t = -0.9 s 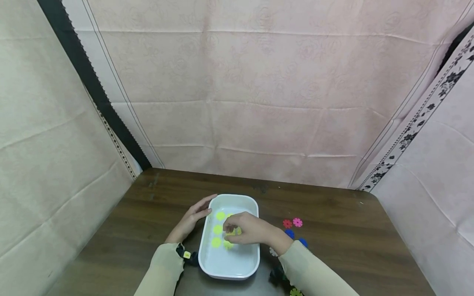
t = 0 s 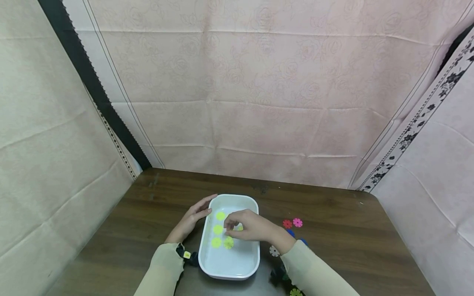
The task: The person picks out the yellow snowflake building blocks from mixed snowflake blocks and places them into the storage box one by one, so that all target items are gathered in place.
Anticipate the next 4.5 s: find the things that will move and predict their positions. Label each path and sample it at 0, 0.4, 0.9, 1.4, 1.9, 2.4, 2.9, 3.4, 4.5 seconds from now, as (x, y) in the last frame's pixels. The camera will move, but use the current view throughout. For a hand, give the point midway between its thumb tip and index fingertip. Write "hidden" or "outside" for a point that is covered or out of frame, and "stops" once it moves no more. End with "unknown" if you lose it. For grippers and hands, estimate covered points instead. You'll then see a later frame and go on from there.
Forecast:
right hand: (224, 232) (226, 231) (240, 223) (260, 221) (279, 235) (296, 253) (295, 263) (292, 266) (297, 259)

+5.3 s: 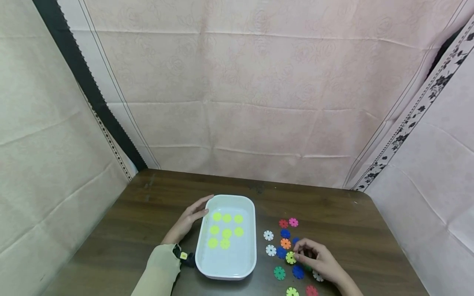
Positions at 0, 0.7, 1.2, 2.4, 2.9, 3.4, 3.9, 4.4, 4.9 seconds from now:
yellow snowflake block: (291, 257) (281, 245) (263, 234) (240, 244) stops
right hand: (294, 253) (283, 241) (264, 231) (235, 238) (234, 234) (241, 230) (265, 232) (290, 239) (296, 267)

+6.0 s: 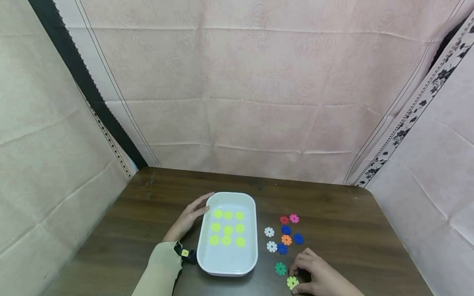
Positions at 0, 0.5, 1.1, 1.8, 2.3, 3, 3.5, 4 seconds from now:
yellow snowflake block: (293, 283) (292, 279) (290, 270) (263, 251) (230, 252) (217, 255) stops
right hand: (290, 284) (288, 280) (287, 269) (261, 249) (229, 249) (215, 250) (214, 249) (213, 246)

